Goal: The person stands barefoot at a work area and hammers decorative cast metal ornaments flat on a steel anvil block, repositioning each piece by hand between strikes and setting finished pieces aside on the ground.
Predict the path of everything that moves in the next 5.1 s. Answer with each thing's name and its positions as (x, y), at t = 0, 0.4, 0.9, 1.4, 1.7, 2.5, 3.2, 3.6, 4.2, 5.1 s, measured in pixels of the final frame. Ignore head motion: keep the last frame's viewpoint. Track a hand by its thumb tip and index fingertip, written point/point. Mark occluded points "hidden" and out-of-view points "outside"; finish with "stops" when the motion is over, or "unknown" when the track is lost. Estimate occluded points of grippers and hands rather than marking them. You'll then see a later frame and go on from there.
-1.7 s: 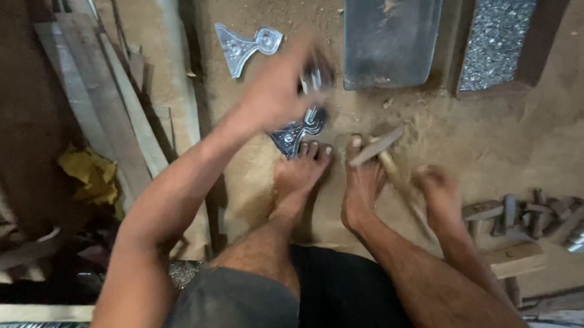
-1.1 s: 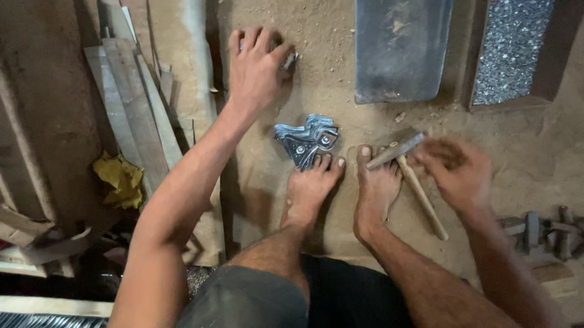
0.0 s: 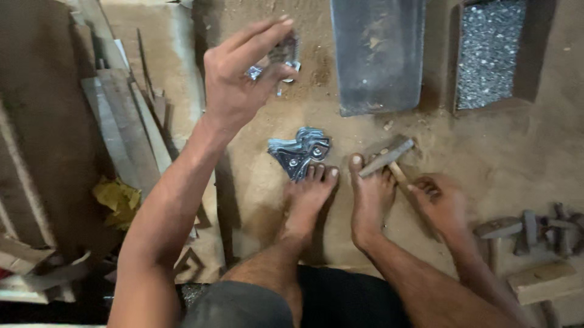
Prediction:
wooden-handled hammer: (398, 175) (398, 175) (398, 175) (398, 175) (398, 175) (407, 178) (437, 132) (443, 121) (436, 132) (440, 119)
silver metal ornament: (287, 50) (313, 110) (349, 166) (344, 173) (323, 154) (344, 26) (343, 67) (346, 67) (342, 67) (341, 66)
silver metal ornament: (281, 56) (311, 109) (345, 164) (340, 172) (314, 151) (256, 68) stops
left hand: (296, 75)/(286, 24) (312, 83)/(311, 79) (336, 159)/(343, 135) (337, 173)/(348, 149) (326, 159)/(334, 130) (339, 29)/(332, 36) (337, 68)/(334, 80) (338, 66)/(339, 76) (338, 65)/(334, 80) (335, 63)/(333, 79)
right hand: (412, 186)/(419, 177) (366, 193)/(378, 155) (327, 202)/(344, 128) (338, 212)/(341, 144) (328, 194)/(340, 127) (418, 207)/(430, 189) (447, 181)/(456, 166) (451, 177)/(451, 165) (433, 162)/(442, 160) (444, 176)/(449, 174)

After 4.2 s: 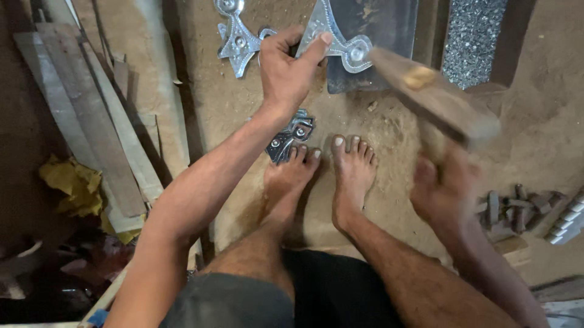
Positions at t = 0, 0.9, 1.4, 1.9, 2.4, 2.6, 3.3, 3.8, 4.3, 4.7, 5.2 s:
wooden-handled hammer: (431, 111) (434, 97) (420, 106) (422, 101) (403, 85) (394, 158) (379, 158) (379, 158) (379, 158) (397, 158) (409, 116)
silver metal ornament: (330, 40) (328, 39) (328, 40) (328, 39) (330, 32) (333, 26) (330, 49) (329, 54) (334, 52) (331, 60) (334, 59)
left hand: (326, 38)/(320, 54) (323, 35)/(319, 53) (324, 38)/(321, 51) (324, 36)/(316, 50) (328, 30)/(320, 45) (334, 27)/(318, 11) (316, 22)/(312, 25) (314, 26)/(313, 30) (317, 26)/(319, 30) (317, 33)/(308, 44) (318, 35)/(311, 45)
right hand: (418, 144)/(426, 142) (427, 158)/(431, 156) (416, 149)/(424, 143) (419, 145)/(434, 141) (396, 145)/(406, 144) (396, 182)/(405, 183) (481, 42)/(479, 44) (422, 85)/(424, 77) (383, 157)/(393, 145) (403, 193)/(411, 182) (407, 151)/(414, 144)

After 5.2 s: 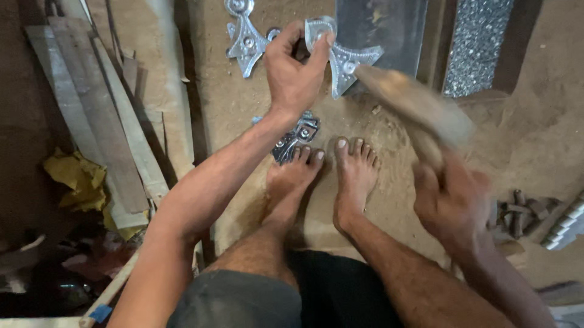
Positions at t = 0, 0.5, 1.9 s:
wooden-handled hammer: (418, 118) (399, 107) (380, 164)
silver metal ornament: (341, 61) (341, 60) (327, 51)
left hand: (327, 36)/(319, 47) (328, 36)/(321, 44) (318, 22)/(325, 26)
right hand: (412, 153)/(419, 147) (411, 159)/(416, 163) (406, 170)/(409, 168)

